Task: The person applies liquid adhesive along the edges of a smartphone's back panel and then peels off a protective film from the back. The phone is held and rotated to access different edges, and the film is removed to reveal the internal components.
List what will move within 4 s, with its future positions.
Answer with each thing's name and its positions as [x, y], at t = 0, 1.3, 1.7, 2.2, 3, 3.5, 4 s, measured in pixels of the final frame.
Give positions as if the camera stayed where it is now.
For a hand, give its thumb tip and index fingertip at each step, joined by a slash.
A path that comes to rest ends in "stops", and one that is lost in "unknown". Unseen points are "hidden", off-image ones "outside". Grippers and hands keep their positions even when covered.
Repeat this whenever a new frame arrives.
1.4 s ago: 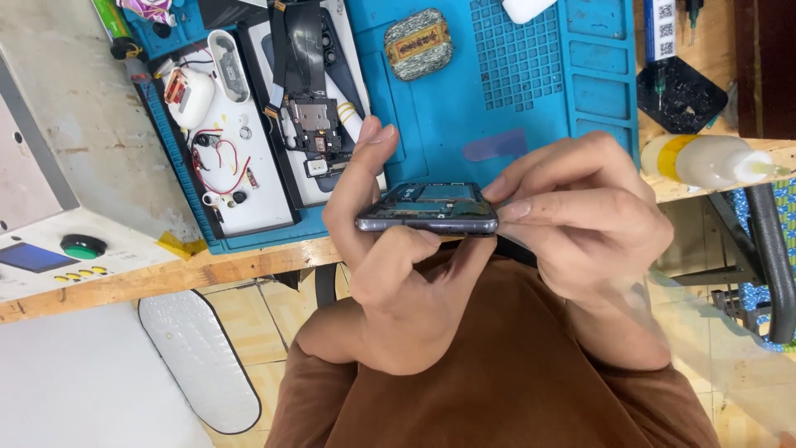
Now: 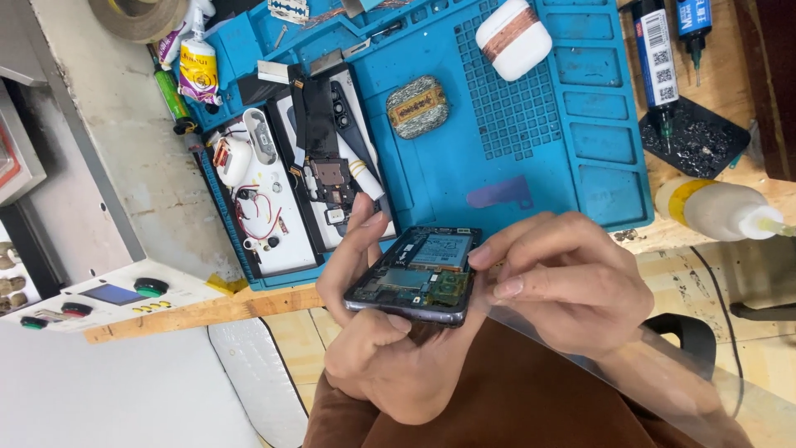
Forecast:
opened smartphone: [418, 274] [420, 273] [421, 294] [422, 296] [422, 290] [419, 283] [415, 285]
clear plastic film: [609, 383] [570, 394] [570, 406] [569, 404] [597, 390] [584, 397] [548, 409]
left hand: [493, 273]/[397, 328] [478, 283]/[413, 325] [459, 291]/[406, 364] [408, 320]/[402, 370] [467, 258]/[393, 355] [478, 275]/[393, 340] [463, 282]/[400, 340]
right hand: [490, 291]/[505, 285] [475, 288]/[483, 290] [466, 323]/[478, 311] [464, 336]/[480, 317] [483, 316]/[506, 306] [502, 322]/[534, 320] [489, 321]/[496, 301]

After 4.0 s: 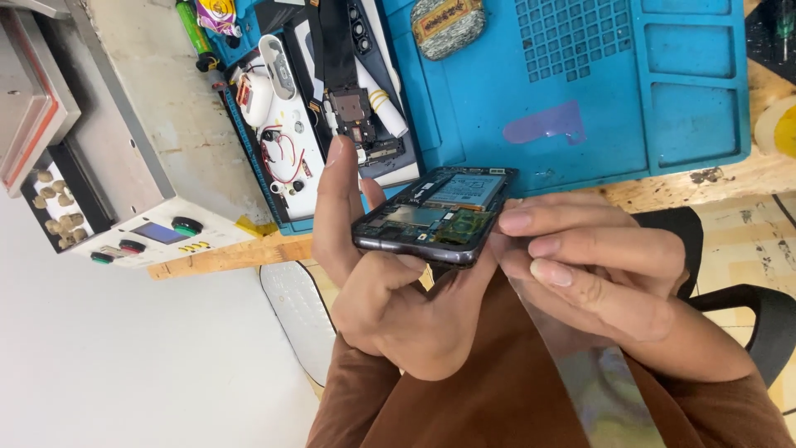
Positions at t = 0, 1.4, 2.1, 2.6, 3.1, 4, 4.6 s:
opened smartphone: [435, 215] [445, 225] [448, 240] [447, 235] [445, 233] [445, 235] [440, 209]
clear plastic film: [587, 367] [618, 367] [608, 351] [606, 350] [602, 349] [630, 349] [670, 312]
left hand: [493, 215]/[413, 273] [506, 211]/[419, 295] [419, 286]/[423, 312] [453, 234]/[464, 265] [462, 246]/[475, 282] [410, 226]/[410, 303] [506, 199]/[427, 264]
right hand: [524, 269]/[534, 245] [504, 262]/[533, 262] [501, 278]/[521, 260] [500, 285]/[523, 266] [503, 284]/[524, 268] [507, 269]/[525, 251] [507, 227]/[550, 224]

